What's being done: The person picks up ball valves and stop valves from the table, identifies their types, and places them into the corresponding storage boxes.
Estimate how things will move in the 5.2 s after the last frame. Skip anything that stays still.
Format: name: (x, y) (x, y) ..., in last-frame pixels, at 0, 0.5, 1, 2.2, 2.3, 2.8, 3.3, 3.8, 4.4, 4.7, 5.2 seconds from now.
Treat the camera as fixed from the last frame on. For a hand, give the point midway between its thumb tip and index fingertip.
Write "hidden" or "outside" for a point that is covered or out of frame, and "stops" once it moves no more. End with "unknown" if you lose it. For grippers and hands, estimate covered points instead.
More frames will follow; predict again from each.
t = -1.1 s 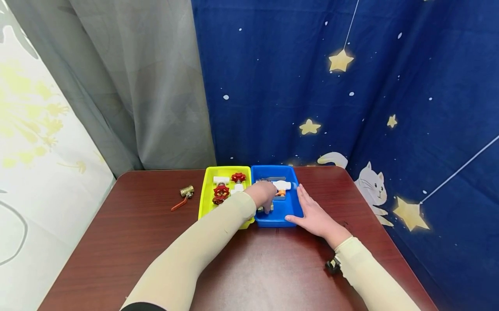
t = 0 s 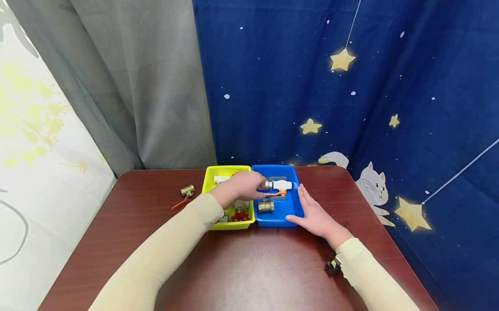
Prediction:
brass ball valve with red lever handle: (186, 194) (186, 194) (186, 194) (188, 192) (188, 192) (188, 192) (188, 192) (187, 190) (193, 183) (199, 180) (217, 178)
left hand: (260, 194) (219, 181) (192, 180) (187, 190) (188, 192) (186, 192) (187, 193) (186, 192) (193, 183) (200, 180) (219, 182)

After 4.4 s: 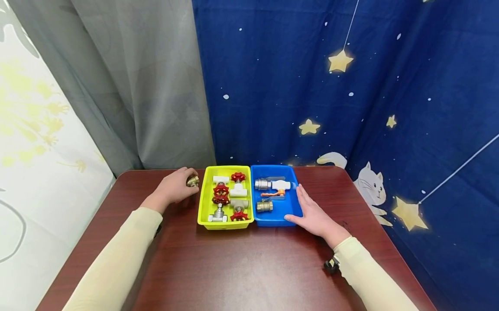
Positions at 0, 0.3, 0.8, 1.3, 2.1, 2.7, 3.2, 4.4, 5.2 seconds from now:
brass ball valve with red lever handle: (192, 182) (198, 180) (216, 177) (237, 182) (268, 190) (284, 198) (285, 202) (285, 207) (282, 209)
left hand: (192, 182) (199, 180) (218, 181) (238, 185) (270, 193) (286, 200) (289, 201) (285, 207) (281, 208)

